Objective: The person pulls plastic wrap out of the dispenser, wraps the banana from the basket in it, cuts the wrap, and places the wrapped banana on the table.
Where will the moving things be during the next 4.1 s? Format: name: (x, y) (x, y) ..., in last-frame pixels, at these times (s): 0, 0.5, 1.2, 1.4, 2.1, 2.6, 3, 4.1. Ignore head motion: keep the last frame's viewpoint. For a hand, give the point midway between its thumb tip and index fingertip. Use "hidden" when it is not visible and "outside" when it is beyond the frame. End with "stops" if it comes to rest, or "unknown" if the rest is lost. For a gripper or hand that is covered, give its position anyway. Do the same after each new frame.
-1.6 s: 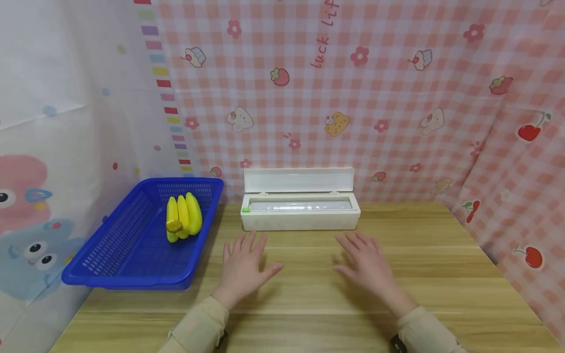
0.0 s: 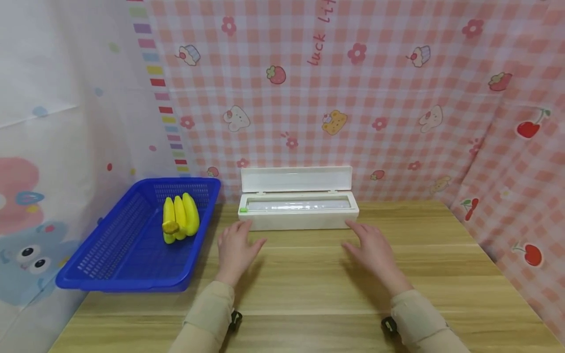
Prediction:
left hand: (259, 227) (258, 223) (251, 213) (251, 211) (251, 207) stops
right hand: (341, 229) (342, 222) (345, 215) (345, 212) (345, 204) (343, 202) (342, 202) (338, 204)

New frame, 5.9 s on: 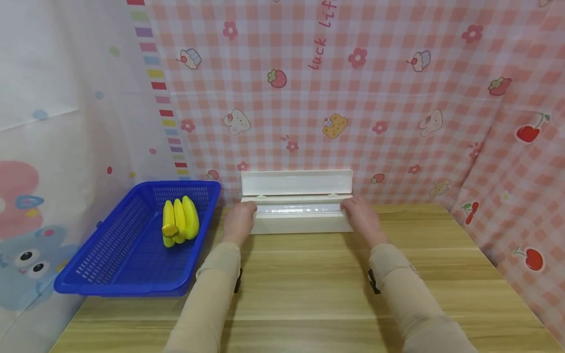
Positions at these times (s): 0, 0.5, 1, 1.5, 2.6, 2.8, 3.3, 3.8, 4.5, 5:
left hand: (255, 210) (256, 210) (256, 209) (255, 207) (251, 205) (251, 204) (250, 202) (250, 201) (249, 198) (248, 196)
right hand: (340, 207) (338, 209) (340, 209) (341, 207) (342, 202) (343, 202) (344, 200) (344, 198) (346, 195) (348, 194)

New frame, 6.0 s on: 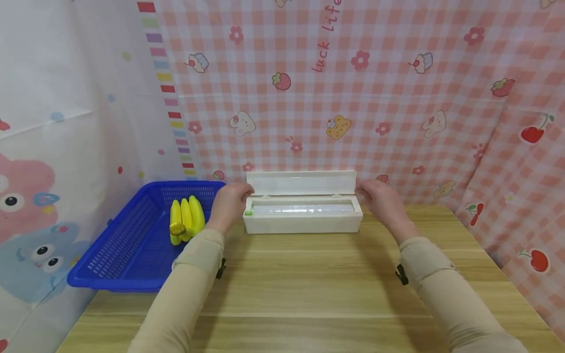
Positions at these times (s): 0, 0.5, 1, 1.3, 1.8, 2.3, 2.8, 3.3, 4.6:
clear plastic wrap: (304, 200) (304, 198) (304, 196) (304, 195) (304, 193) (304, 191) (304, 189) (305, 188) (306, 184)
left hand: (251, 191) (250, 190) (248, 186) (248, 184) (248, 180) (247, 177) (247, 174) (247, 170) (242, 162)
right hand: (355, 190) (356, 187) (357, 185) (357, 183) (358, 179) (361, 176) (363, 173) (365, 169) (371, 162)

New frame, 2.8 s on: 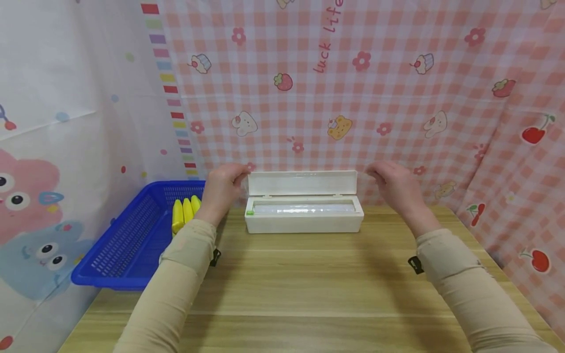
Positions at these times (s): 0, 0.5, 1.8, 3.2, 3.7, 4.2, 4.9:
clear plastic wrap: (305, 189) (307, 188) (308, 184) (308, 179) stops
left hand: (249, 174) (249, 170) (244, 162) (240, 154) (237, 150) (236, 148) (235, 144)
right hand: (364, 173) (366, 170) (372, 162) (378, 152) (380, 150) (383, 147) (386, 143)

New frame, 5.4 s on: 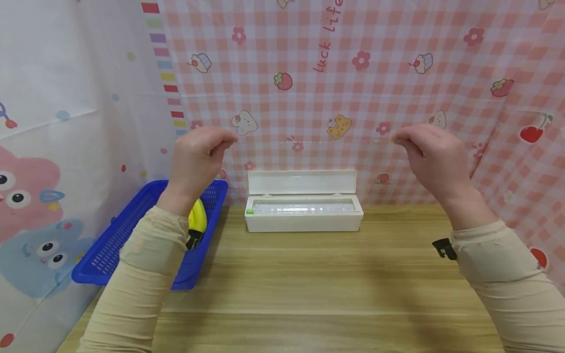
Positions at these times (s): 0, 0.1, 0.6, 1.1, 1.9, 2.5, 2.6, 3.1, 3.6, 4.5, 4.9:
left hand: (235, 141) (235, 141) (234, 140) (232, 137) (232, 133) (230, 132) (231, 132) (230, 129) stops
right hand: (390, 140) (389, 139) (392, 138) (393, 134) (395, 133) (398, 131) (398, 131) (400, 128) (403, 127) (407, 123) (409, 125)

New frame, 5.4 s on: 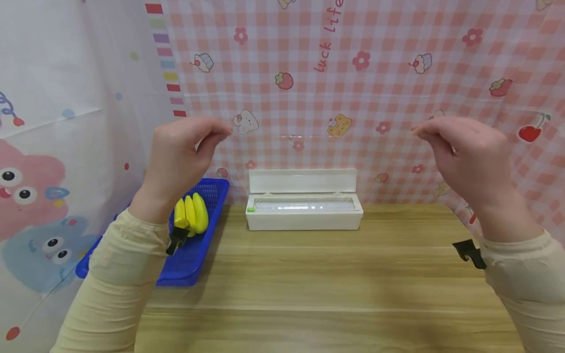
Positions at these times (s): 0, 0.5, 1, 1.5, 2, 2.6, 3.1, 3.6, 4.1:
clear plastic wrap: (313, 169) (313, 167) (313, 166) (313, 178) (313, 188) (313, 202) (314, 217) (314, 232) (312, 245)
left hand: (229, 134) (226, 131) (225, 131) (221, 150) (221, 168) (220, 189) (221, 211) (223, 239) (225, 260)
right hand: (410, 135) (409, 128) (411, 127) (413, 150) (419, 173) (418, 194) (417, 219) (416, 248) (408, 272)

